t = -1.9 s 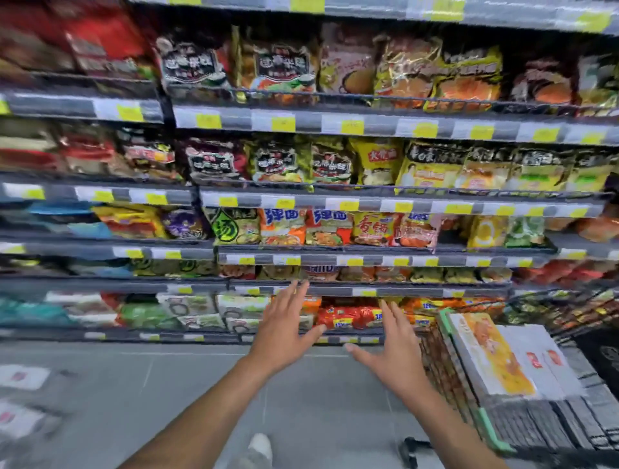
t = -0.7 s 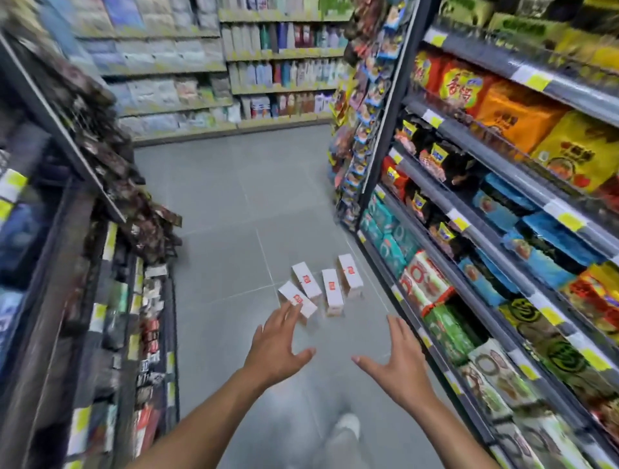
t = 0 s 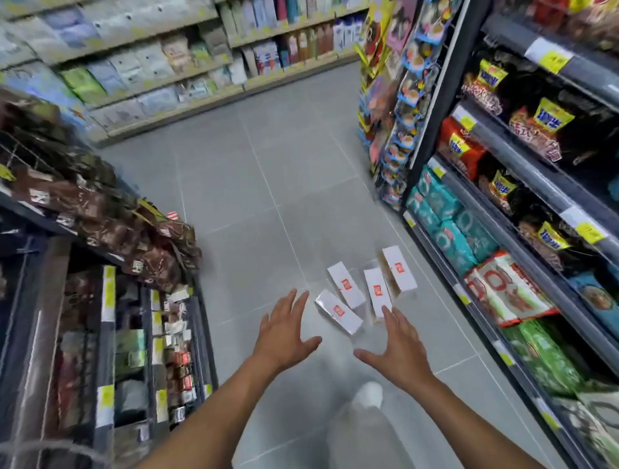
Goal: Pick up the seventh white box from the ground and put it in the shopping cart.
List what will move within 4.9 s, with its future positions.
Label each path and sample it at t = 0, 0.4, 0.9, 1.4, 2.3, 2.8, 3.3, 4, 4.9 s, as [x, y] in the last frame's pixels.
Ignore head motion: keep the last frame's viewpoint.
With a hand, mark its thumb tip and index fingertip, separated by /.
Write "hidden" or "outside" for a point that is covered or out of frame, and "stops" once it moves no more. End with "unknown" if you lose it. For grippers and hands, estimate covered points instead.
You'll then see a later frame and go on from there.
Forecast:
white and yellow box with red logo: [339, 313] [339, 313] [339, 313] [338, 311] [382, 258] [410, 215] [529, 274] hidden hidden
left hand: [320, 336]/[304, 290] [323, 301]/[323, 272] [322, 305]/[335, 284] [321, 305]/[335, 291] [353, 261]/[364, 238] [367, 200]/[394, 167] [480, 226]/[547, 192] unknown
right hand: [353, 349]/[387, 304] [348, 329]/[370, 304] [339, 320]/[358, 305] [342, 322]/[356, 309] [397, 281]/[413, 251] [442, 255]/[504, 199] [565, 358]/outside unknown

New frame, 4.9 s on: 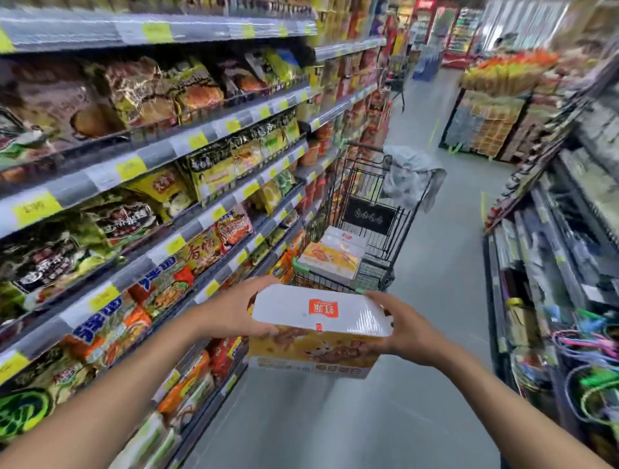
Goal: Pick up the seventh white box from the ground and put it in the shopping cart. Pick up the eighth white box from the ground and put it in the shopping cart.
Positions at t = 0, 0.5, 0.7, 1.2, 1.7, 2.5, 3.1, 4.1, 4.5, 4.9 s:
white and yellow box with red logo: [317, 329] [351, 244] [358, 225] [359, 207] [346, 221] [342, 235] [340, 235] [340, 235] hidden hidden
left hand: [282, 328]/[283, 277] [326, 241]/[327, 214] [337, 221]/[333, 196] [347, 190]/[333, 194] [330, 210]/[331, 207] [331, 231]/[327, 224] [353, 192]/[344, 187] [300, 206]/[257, 185] [242, 379]/[118, 425] unknown
right hand: [361, 345]/[362, 294] [378, 261]/[382, 231] [380, 241]/[384, 217] [376, 209]/[388, 213] [366, 230]/[366, 232] [356, 243]/[358, 244] [358, 191]/[380, 185] [307, 203]/[300, 162] [234, 388]/[184, 301] outside

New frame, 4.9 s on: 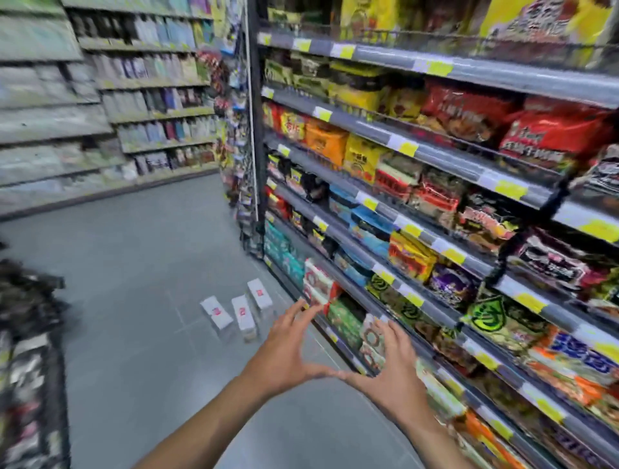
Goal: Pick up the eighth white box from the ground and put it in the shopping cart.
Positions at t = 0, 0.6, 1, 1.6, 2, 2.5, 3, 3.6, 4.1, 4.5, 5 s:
white and yellow box with red logo: [218, 314] [218, 314] [218, 314] [218, 314] [218, 314] [218, 314] [216, 315] [220, 260] [221, 166] [220, 114] [234, 113]
left hand: [342, 372]/[325, 302] [251, 282]/[235, 252] [203, 262]/[188, 245] [174, 261]/[177, 248] [193, 278]/[198, 267] [203, 304]/[219, 291] [201, 314]/[218, 307] [207, 260]/[223, 254] [211, 169]/[224, 162] [207, 113]/[223, 103] [224, 106]/[244, 100]
right hand: [337, 371]/[375, 314] [258, 284]/[279, 253] [227, 256]/[241, 239] [199, 268]/[220, 258] [208, 288]/[226, 281] [206, 310]/[228, 300] [210, 321]/[225, 315] [215, 266]/[231, 259] [224, 174]/[233, 165] [225, 117]/[244, 96] [232, 111]/[260, 102]

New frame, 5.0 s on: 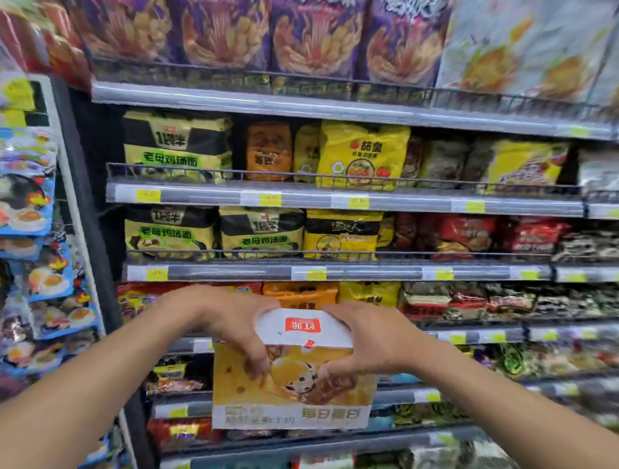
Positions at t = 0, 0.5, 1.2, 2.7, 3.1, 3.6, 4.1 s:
white and yellow box with red logo: [296, 367] [496, 391] outside outside outside outside outside
left hand: [266, 371]/[279, 328] [462, 381]/[468, 342] outside outside outside outside outside
right hand: [317, 370]/[320, 314] [523, 399]/[512, 330] outside outside outside outside outside

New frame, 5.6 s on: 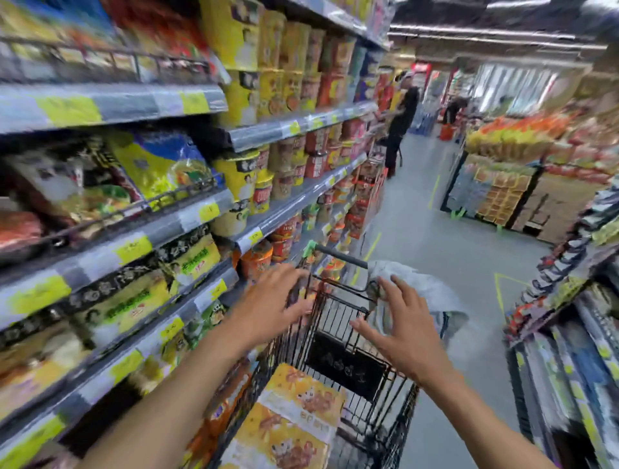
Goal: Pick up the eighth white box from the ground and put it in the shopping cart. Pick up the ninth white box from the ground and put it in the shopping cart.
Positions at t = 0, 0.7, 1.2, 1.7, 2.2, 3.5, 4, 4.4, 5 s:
left hand: [311, 298]/[305, 267] outside unknown
right hand: [353, 315]/[379, 274] outside/[141, 398] unknown

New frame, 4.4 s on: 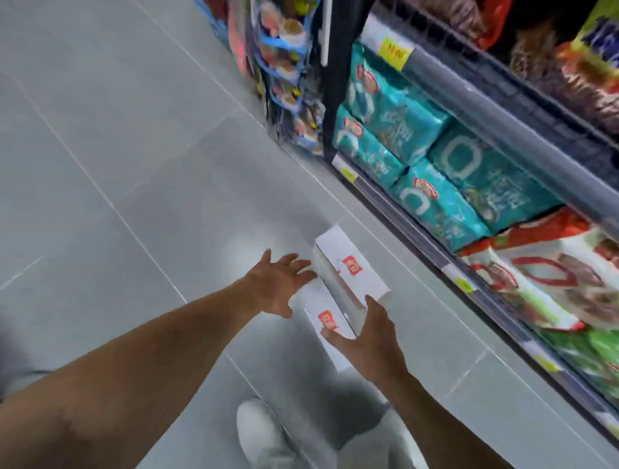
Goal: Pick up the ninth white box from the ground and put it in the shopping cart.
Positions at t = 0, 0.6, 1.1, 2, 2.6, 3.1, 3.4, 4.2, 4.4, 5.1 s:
left hand: [292, 313]/[314, 268] [302, 310]/[332, 289] [298, 307]/[330, 273] unknown
right hand: [317, 325]/[362, 289] [320, 338]/[349, 314] [326, 346]/[355, 306] unknown

